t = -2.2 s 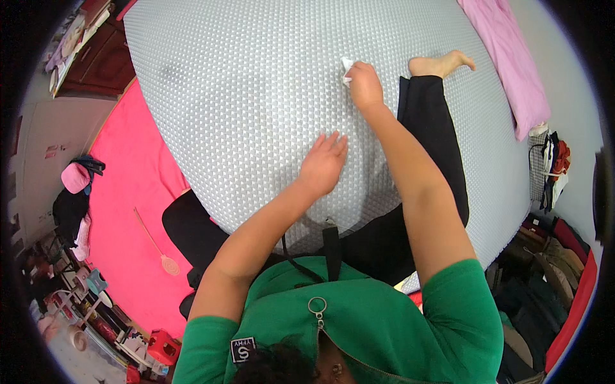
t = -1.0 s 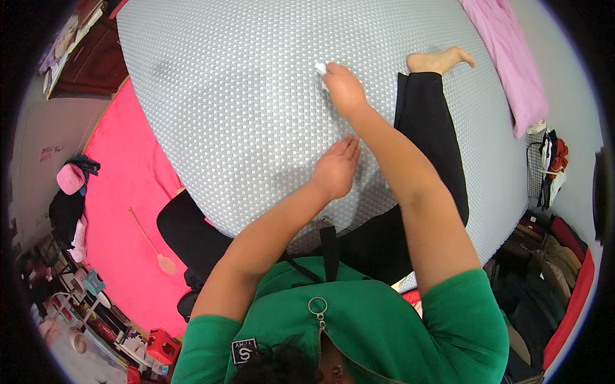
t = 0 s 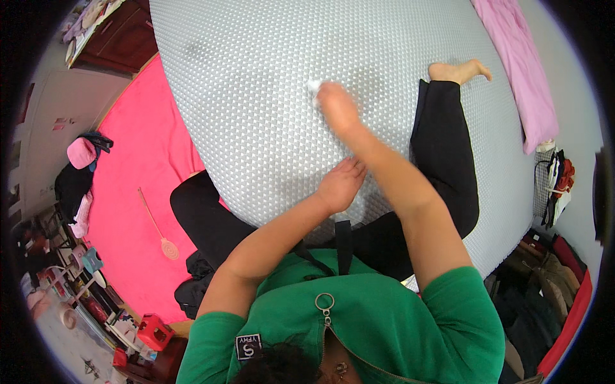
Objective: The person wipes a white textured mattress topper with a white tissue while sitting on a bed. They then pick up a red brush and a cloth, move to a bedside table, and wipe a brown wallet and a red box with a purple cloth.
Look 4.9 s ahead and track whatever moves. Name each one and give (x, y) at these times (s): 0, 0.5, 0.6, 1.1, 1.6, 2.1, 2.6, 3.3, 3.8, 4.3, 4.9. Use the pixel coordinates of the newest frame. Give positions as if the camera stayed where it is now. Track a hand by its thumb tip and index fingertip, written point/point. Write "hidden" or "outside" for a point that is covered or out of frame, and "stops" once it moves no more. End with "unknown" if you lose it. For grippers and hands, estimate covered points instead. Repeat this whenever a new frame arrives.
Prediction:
crumpled white tissue: (314, 90) (289, 134) (291, 138) (357, 93) (347, 94) (361, 90) (383, 81) (341, 84) (371, 75) (393, 68) (395, 81)
left hand: (353, 180)/(365, 168) (357, 178)/(365, 161) (356, 179)/(363, 163) (365, 166)/(375, 152) (364, 165)/(375, 151) (364, 163)/(375, 149) (349, 147)/(357, 131) (328, 155)/(334, 139) (317, 149)/(322, 130) stops
right hand: (319, 101)/(317, 101) (300, 136)/(297, 132) (302, 139)/(296, 136) (362, 99)/(362, 96) (353, 100)/(351, 99) (366, 95)/(367, 94) (381, 91)/(382, 92) (348, 91)/(347, 88) (374, 82)/(372, 82) (396, 76)/(396, 78) (391, 89)/(390, 87)

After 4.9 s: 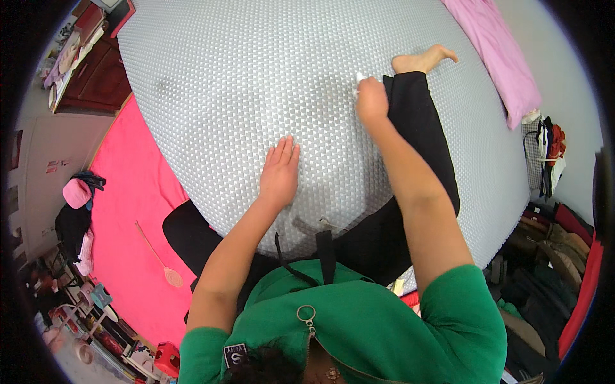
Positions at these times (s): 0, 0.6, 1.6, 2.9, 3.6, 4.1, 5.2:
crumpled white tissue: (359, 82) (308, 124) (271, 120) (322, 120) (300, 114) (334, 112) (308, 112)
left hand: (289, 166)/(295, 145) (302, 179)/(312, 159) (301, 187)/(313, 166) (337, 176)/(349, 159) (339, 177)/(352, 163) (350, 179)/(357, 155) (345, 174)/(353, 157)
right hand: (357, 91)/(356, 89) (320, 128)/(319, 127) (284, 123)/(282, 118) (325, 122)/(321, 119) (307, 121)/(305, 118) (337, 121)/(336, 118) (315, 120)/(314, 116)

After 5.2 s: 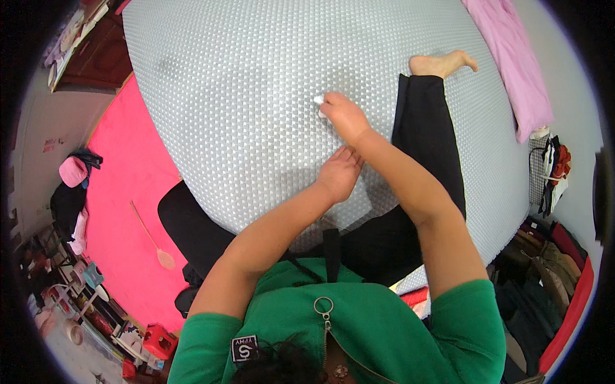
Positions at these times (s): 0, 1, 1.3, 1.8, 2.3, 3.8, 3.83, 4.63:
crumpled white tissue: (320, 104) (346, 97) (334, 106) (309, 103) (297, 96) (347, 74) (339, 79) (354, 76)
left hand: (352, 172)/(362, 155) (351, 169)/(364, 151) (343, 180)/(359, 162) stops
right hand: (327, 113)/(326, 108) (351, 102)/(348, 101) (341, 109)/(338, 108) (317, 109)/(315, 107) (310, 102)/(306, 101) (348, 80)/(347, 80) (342, 88)/(341, 88) (348, 86)/(347, 84)

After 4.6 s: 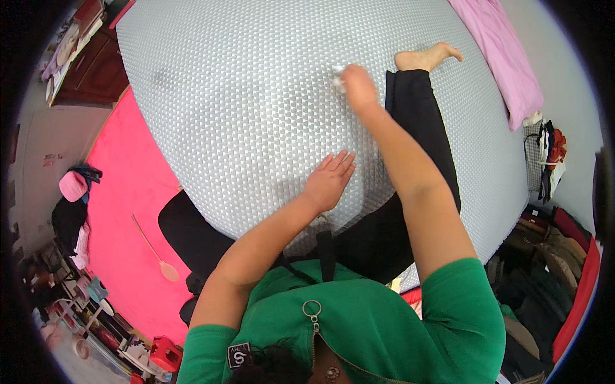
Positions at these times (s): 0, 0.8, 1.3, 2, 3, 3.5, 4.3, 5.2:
crumpled white tissue: (339, 78) (342, 96) (357, 96) (333, 106) (269, 113) (314, 123) (289, 90) (345, 79)
left hand: (341, 181)/(352, 165) (317, 163)/(326, 148) (295, 125)/(286, 122) (317, 147)/(324, 131) (322, 186)/(333, 169) (337, 186)/(348, 163) stops
right hand: (334, 88)/(334, 86) (339, 98)/(342, 90) (361, 93)/(356, 84) (335, 113)/(335, 111) (284, 113)/(281, 111) (324, 121)/(321, 121) (293, 94)/(295, 95) (345, 87)/(346, 87)

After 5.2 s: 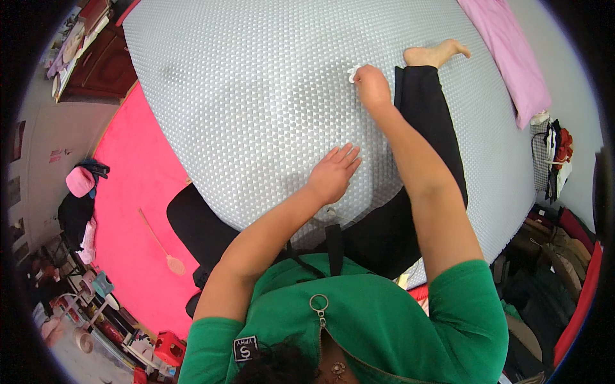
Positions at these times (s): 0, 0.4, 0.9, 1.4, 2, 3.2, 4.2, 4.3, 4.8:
crumpled white tissue: (354, 75) (333, 72) (330, 64) (354, 92) hidden (347, 71) (321, 127) (353, 100) (330, 122)
left hand: (346, 180)/(358, 159) (344, 183)/(356, 161) (342, 186)/(354, 163) (340, 185)/(354, 163) (341, 190)/(351, 165) (352, 179)/(361, 151) (303, 137)/(302, 118) (317, 154)/(318, 131) (295, 200)/(301, 181)
right hand: (354, 83)/(354, 82) (339, 83)/(337, 80) (331, 77)/(329, 75) (355, 101)/(352, 100) (341, 115)/(339, 113) (345, 78)/(343, 76) (329, 128)/(327, 120) (357, 103)/(356, 96) (338, 118)/(336, 112)

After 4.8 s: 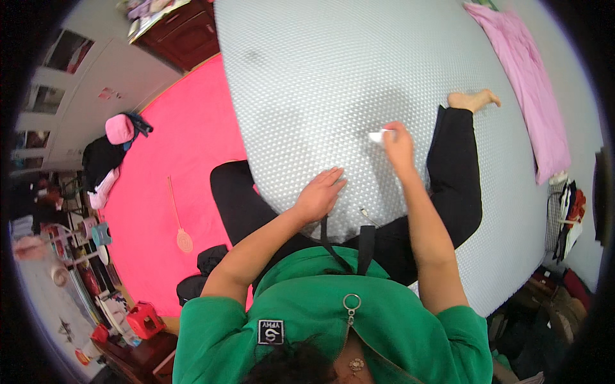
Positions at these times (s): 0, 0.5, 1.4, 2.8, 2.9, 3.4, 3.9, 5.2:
crumpled white tissue: (381, 136) (502, 142) (358, 143) (306, 98) (304, 96) (286, 60) (268, 66) (270, 67)
left hand: (335, 197)/(344, 181) (286, 188)/(291, 176) (206, 177)/(208, 168) (265, 100)/(266, 98) (268, 96)/(268, 93) (281, 95)/(277, 84) (291, 90)/(290, 77) (287, 91)/(285, 79)
right hand: (387, 134)/(386, 129) (506, 140)/(499, 134) (357, 131)/(355, 142) (290, 95)/(307, 102) (289, 93)/(304, 102) (285, 56)/(281, 57) (272, 63)/(264, 63) (270, 62)/(269, 62)

